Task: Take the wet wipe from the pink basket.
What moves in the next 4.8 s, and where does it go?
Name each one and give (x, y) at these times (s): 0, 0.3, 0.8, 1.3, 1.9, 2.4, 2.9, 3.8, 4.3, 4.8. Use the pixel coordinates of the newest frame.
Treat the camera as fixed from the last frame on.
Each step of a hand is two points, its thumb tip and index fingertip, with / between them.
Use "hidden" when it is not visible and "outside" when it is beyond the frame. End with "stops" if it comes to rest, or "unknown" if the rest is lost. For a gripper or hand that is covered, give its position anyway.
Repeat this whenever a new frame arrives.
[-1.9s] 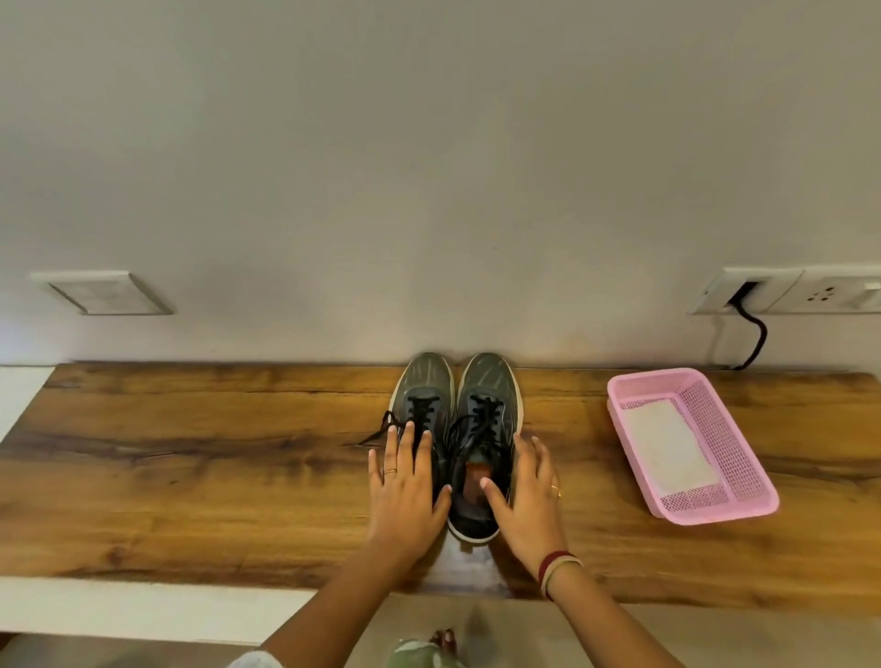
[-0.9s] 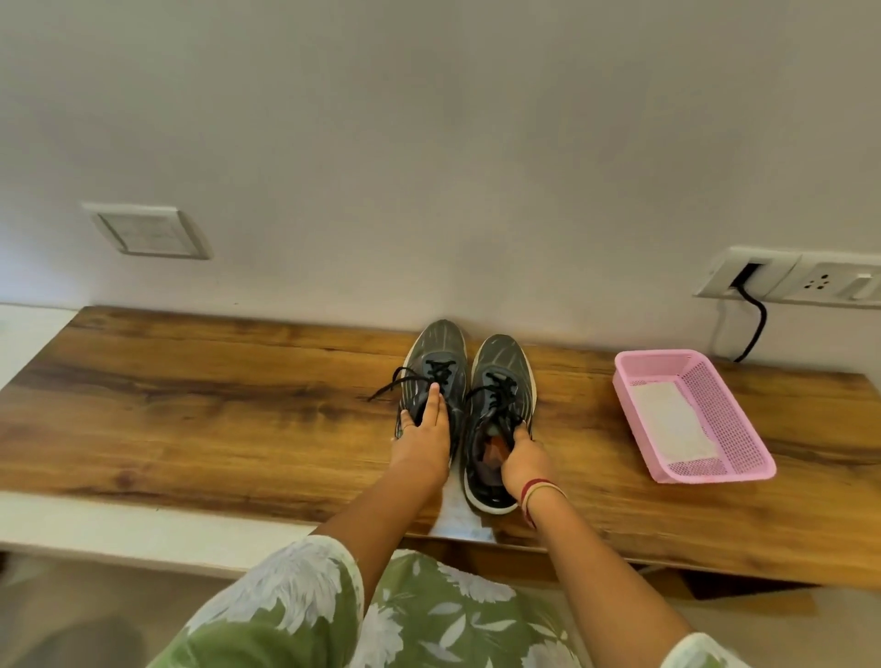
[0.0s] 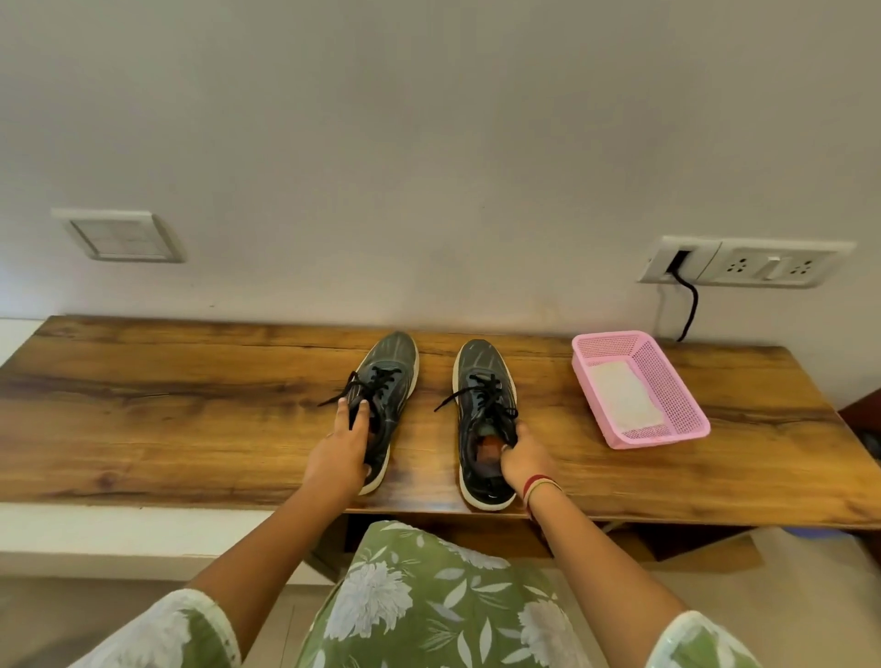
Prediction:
grey and black right sneaker: (486, 423) (487, 421) (487, 418) (479, 418) (478, 418) (483, 413) (489, 414) (487, 416) (486, 414) (471, 436)
white wet wipe: (624, 394) (624, 394) (624, 394) (624, 394) (624, 394) (624, 394) (624, 394) (620, 396) (643, 375) (572, 452)
left hand: (367, 460)/(364, 393) (398, 460)/(377, 394) (509, 484)/(495, 447) (500, 485)/(496, 441) (496, 488)/(497, 442) (497, 480)/(500, 435) (521, 480)/(506, 447) (525, 409)/(506, 422) (507, 397)/(515, 406) (461, 412)/(485, 424)
right hand: (507, 443)/(511, 419) (505, 432)/(525, 416) (522, 482)/(511, 428) (506, 494)/(502, 430) (510, 493)/(508, 429) (508, 487)/(502, 427) (640, 394)/(633, 384) (637, 385)/(637, 386) (670, 346)/(649, 343) (612, 427)/(575, 411)

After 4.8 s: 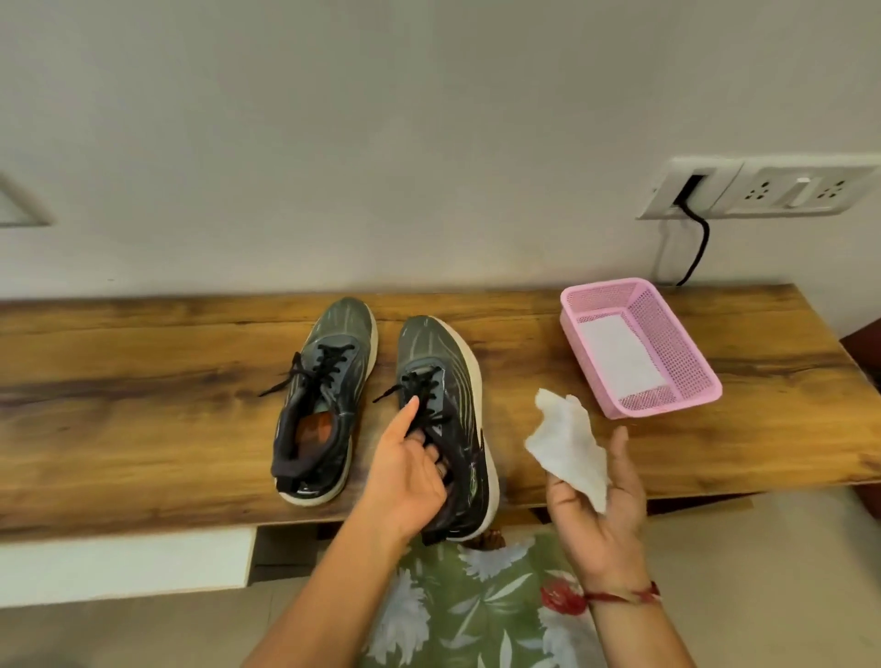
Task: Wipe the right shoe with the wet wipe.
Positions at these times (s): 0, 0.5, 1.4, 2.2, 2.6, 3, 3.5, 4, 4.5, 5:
grey and black right sneaker: (445, 427) (416, 433) (420, 442) (465, 512) (456, 506) (454, 498) (457, 495) stops
white wet wipe: (569, 445) (483, 448) (551, 479) (576, 559) (520, 546) (486, 551) (467, 590) (452, 583) (455, 542) (471, 552)
left hand: (429, 401)/(460, 410) (415, 431)/(440, 432) (400, 438)/(433, 445) (457, 500)/(476, 501) (455, 510)/(470, 520) (437, 488)/(462, 517) (435, 493)/(461, 505) (427, 486)/(458, 500) (417, 486)/(464, 503) (424, 487)/(464, 497)
right hand: (627, 426)/(572, 395) (499, 444)/(480, 410) (580, 497)/(543, 450) (596, 588)/(553, 513) (497, 542)/(470, 533) (493, 580)/(458, 511) (476, 628)/(439, 556) (460, 640)/(421, 570) (445, 566)/(427, 514) (481, 594)/(452, 525)

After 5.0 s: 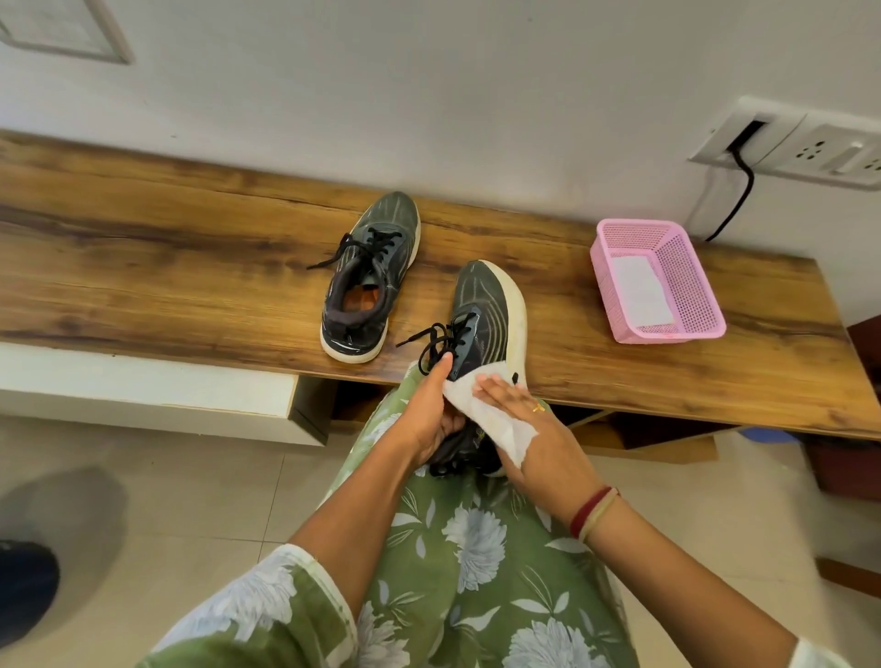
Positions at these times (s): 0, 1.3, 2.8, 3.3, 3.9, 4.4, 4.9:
white wet wipe: (490, 408) (555, 392) (497, 388) (536, 363) (514, 379) (512, 378) (550, 372)
left hand: (454, 357)/(484, 375) (459, 388)/(464, 323) (463, 391)/(444, 322) (462, 394)/(482, 346) (458, 399)/(464, 336) (462, 392)/(465, 336) (462, 392)/(465, 335)
right hand: (495, 436)/(478, 383) (571, 380)/(559, 368) (476, 402)/(470, 371) (509, 369)/(506, 333) (508, 398)/(495, 361) (501, 394)/(495, 364) (553, 360)/(532, 352)

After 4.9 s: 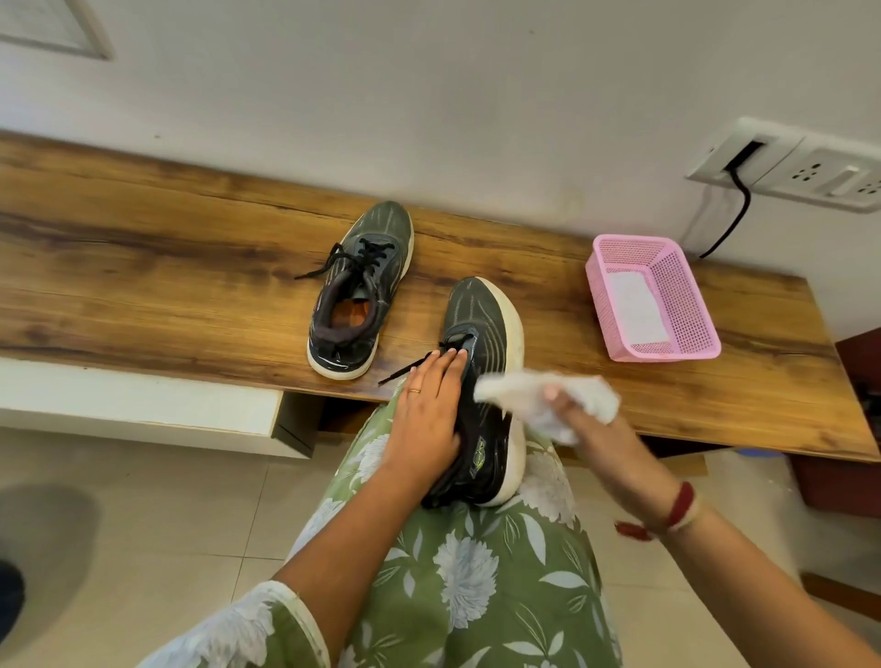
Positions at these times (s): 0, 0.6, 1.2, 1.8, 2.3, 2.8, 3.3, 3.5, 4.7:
white wet wipe: (546, 399) (495, 384) (492, 400) (495, 387) (541, 354) (493, 460) (479, 457) (497, 453) (481, 475)
right hand: (550, 387)/(529, 378) (492, 422)/(503, 412) (492, 420)/(479, 381) (481, 411)/(478, 389) (519, 357)/(506, 333) (486, 486)/(467, 425) (462, 475)/(470, 409) (485, 473)/(491, 411) (510, 500)/(460, 452)

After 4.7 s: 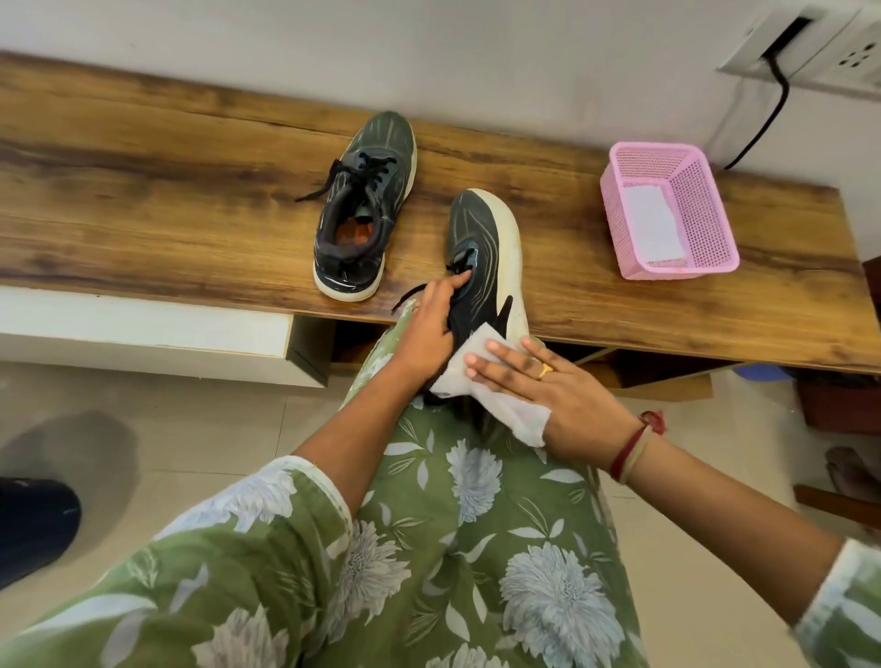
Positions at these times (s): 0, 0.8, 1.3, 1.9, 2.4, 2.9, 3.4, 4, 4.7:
grey and black right sneaker: (479, 299) (479, 297) (477, 299) (478, 299) (464, 297) (451, 300) (456, 302) (428, 299) (445, 296)
white wet wipe: (490, 384) (471, 394) (498, 358) (494, 393) (506, 389) (462, 383) (470, 380) (427, 381) (450, 369)
left hand: (469, 317)/(465, 274) (475, 321)/(463, 276) (470, 321)/(460, 274) (465, 322)/(459, 275) (452, 319)/(446, 272) (405, 324)/(409, 285) (413, 330)/(404, 289) (372, 305)/(398, 293) (388, 289)/(409, 288)
right hand: (518, 407)/(469, 363) (489, 423)/(441, 392) (496, 379)/(482, 331) (505, 418)/(469, 366) (506, 401)/(475, 370) (461, 405)/(440, 362) (469, 401)/(451, 352) (435, 417)/(399, 365) (453, 395)/(424, 346)

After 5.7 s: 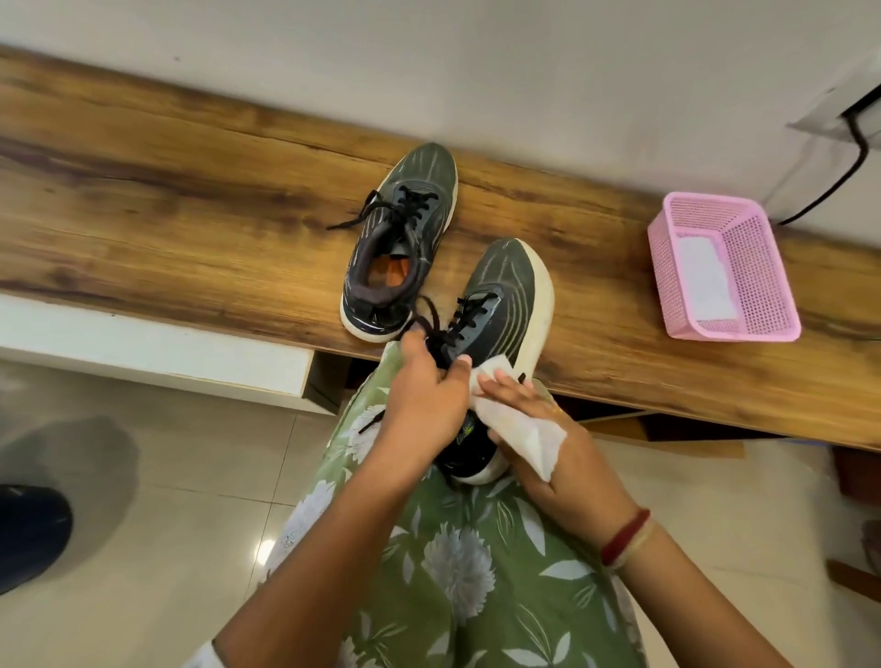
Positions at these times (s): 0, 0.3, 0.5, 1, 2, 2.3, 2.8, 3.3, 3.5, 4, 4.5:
white wet wipe: (516, 417) (513, 383) (527, 404) (514, 390) (494, 388) (495, 394) (573, 356) (544, 307) (518, 360) (518, 338) (526, 328)
left hand: (461, 347)/(429, 317) (468, 343)/(456, 324) (477, 334)/(457, 322) (454, 353)/(454, 321) (460, 357)/(465, 321) (458, 357)/(465, 321) (437, 358)/(447, 329) (453, 355)/(470, 290) (443, 386)/(460, 324) (450, 360)/(469, 299) (449, 364)/(470, 304)
right hand: (490, 427)/(473, 386) (495, 395)/(491, 346) (517, 415)/(500, 371) (502, 400)/(500, 351) (475, 409)/(473, 348) (475, 418)/(472, 352) (558, 351)/(535, 330) (519, 308)/(511, 283) (507, 391)/(492, 339) (517, 370)/(497, 324) (531, 372)/(518, 325)

